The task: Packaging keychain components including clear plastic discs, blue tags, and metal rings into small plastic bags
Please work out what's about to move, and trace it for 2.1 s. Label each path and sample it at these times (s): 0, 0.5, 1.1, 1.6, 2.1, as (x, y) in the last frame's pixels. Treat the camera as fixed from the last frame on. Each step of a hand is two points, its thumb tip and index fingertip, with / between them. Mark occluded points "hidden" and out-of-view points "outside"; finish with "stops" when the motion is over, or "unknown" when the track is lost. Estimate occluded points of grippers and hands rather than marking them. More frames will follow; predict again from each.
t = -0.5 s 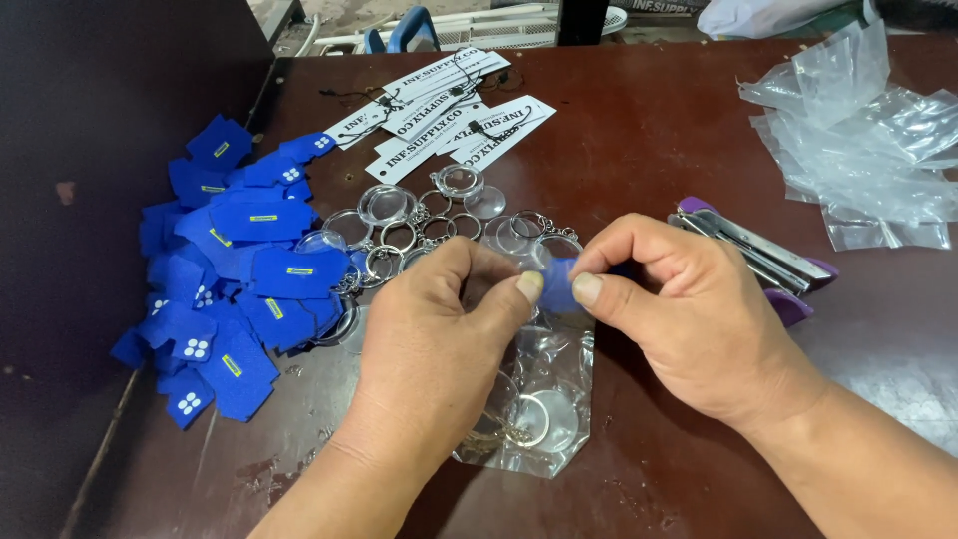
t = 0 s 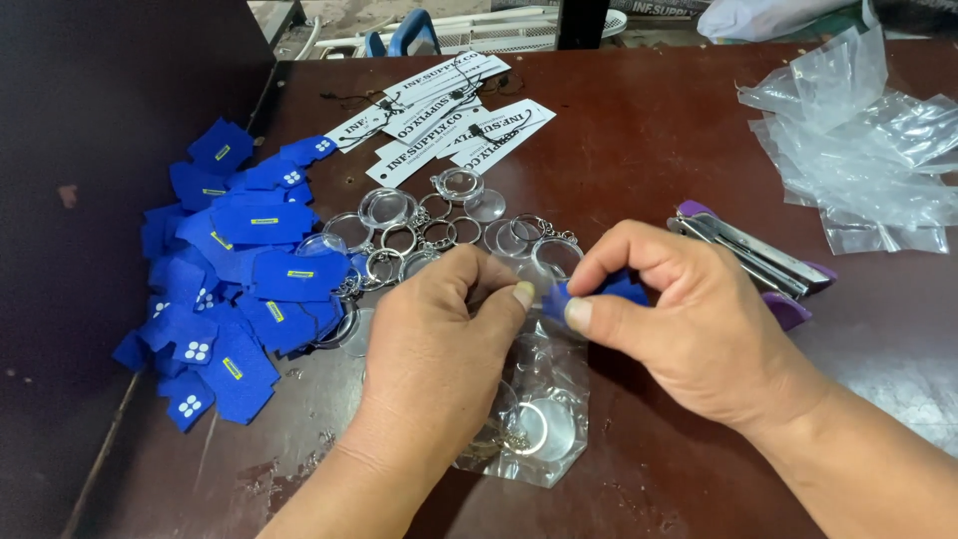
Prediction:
clear plastic bag with discs and key rings: (534, 383) (534, 389) (536, 384) (553, 317) (532, 352)
blue tag with yellow label: (593, 295) (571, 297) (560, 292) (583, 221) (579, 274)
left hand: (520, 294)/(522, 310) (535, 295)/(539, 285) (518, 283)/(536, 283) (504, 238)/(534, 238) (330, 195)/(433, 185)
right hand: (569, 310)/(576, 302) (577, 288)/(558, 263) (579, 289)/(561, 256) (603, 224)/(595, 182) (596, 274)/(580, 250)

